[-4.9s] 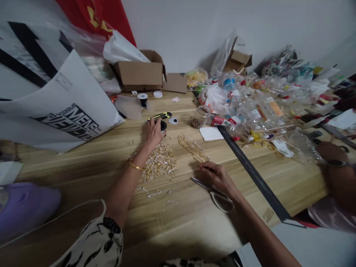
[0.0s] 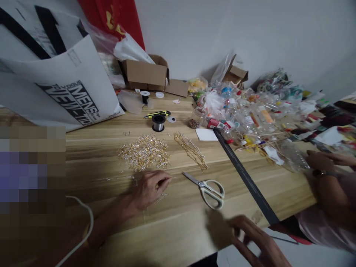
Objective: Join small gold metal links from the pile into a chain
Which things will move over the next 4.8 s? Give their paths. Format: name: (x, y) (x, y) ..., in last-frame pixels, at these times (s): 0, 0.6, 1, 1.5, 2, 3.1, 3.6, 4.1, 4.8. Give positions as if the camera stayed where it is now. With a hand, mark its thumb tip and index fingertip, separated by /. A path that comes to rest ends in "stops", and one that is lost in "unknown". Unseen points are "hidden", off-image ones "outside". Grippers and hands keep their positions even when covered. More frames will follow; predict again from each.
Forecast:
white-handled scissors: (206, 188) (207, 199) (214, 197) stops
thin strand with a few gold links: (169, 180) (169, 177) (170, 172) (172, 169) (173, 170) (164, 176) (170, 176) (170, 176) (163, 181)
left hand: (169, 177)/(171, 182) (170, 176)/(171, 181) (168, 172)/(169, 177) (169, 168)/(171, 172) (170, 170)/(172, 173) (162, 170)/(165, 172) (168, 179)/(166, 182) (168, 178)/(166, 181) (156, 179)/(154, 184)

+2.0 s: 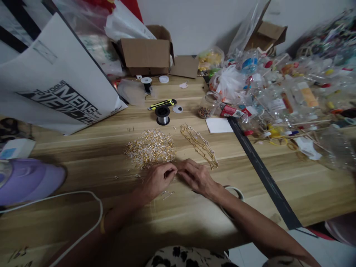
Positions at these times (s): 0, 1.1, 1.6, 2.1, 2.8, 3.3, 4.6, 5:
thin strand with a few gold links: (177, 172) (168, 178) (175, 178) (175, 177) (167, 182) (166, 183) (176, 179) (175, 177)
left hand: (174, 171)/(176, 174) (166, 171)/(169, 173) (172, 180)/(171, 182) (173, 178)/(171, 180) (161, 180)/(159, 184) (153, 170)/(149, 176) (174, 178)/(172, 182) (172, 175)/(172, 179)

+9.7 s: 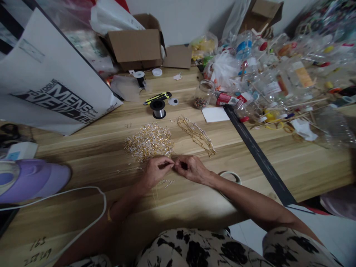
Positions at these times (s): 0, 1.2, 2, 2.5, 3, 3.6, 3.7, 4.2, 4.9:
thin strand with a few gold links: (174, 167) (172, 169) (166, 169) (171, 168) (168, 168) (165, 170) stops
left hand: (172, 165)/(174, 166) (173, 165)/(172, 165) (158, 152)/(161, 150) (166, 172)/(166, 176) (164, 175)/(163, 180) (170, 158)/(169, 162) (169, 157)/(169, 162) (169, 158)/(169, 164) (166, 156)/(167, 162)
right hand: (177, 168)/(176, 169) (171, 169)/(174, 164) (173, 167)/(173, 170) (177, 163)/(181, 166) (171, 155)/(175, 156) (169, 159)/(171, 158) (170, 158)/(172, 158) (170, 161)/(171, 160) (173, 160)/(173, 162)

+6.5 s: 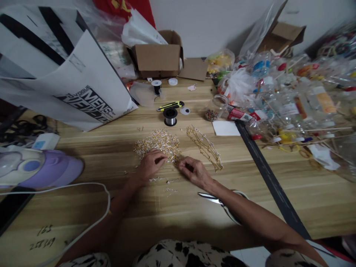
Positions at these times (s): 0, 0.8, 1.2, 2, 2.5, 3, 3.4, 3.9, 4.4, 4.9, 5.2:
left hand: (165, 158)/(168, 160) (166, 158)/(168, 159) (170, 161)/(172, 162) (174, 166)/(177, 164) (176, 166)/(179, 167) stops

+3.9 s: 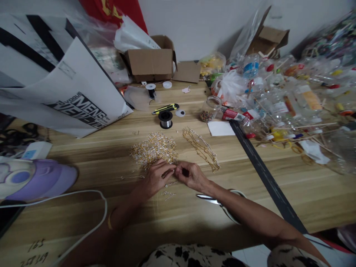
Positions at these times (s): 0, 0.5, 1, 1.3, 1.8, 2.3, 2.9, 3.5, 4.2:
left hand: (174, 170)/(177, 170) (173, 169)/(177, 170) (173, 169)/(176, 170) (174, 170)/(177, 170) (172, 170)/(175, 170) (171, 169)/(173, 168) (169, 167)/(171, 165) (171, 170)/(174, 168) (171, 169)/(173, 169)
right hand: (177, 175)/(178, 176) (177, 174)/(177, 175) (176, 174)/(177, 174) (177, 173)/(176, 168) (175, 174)/(176, 173) stops

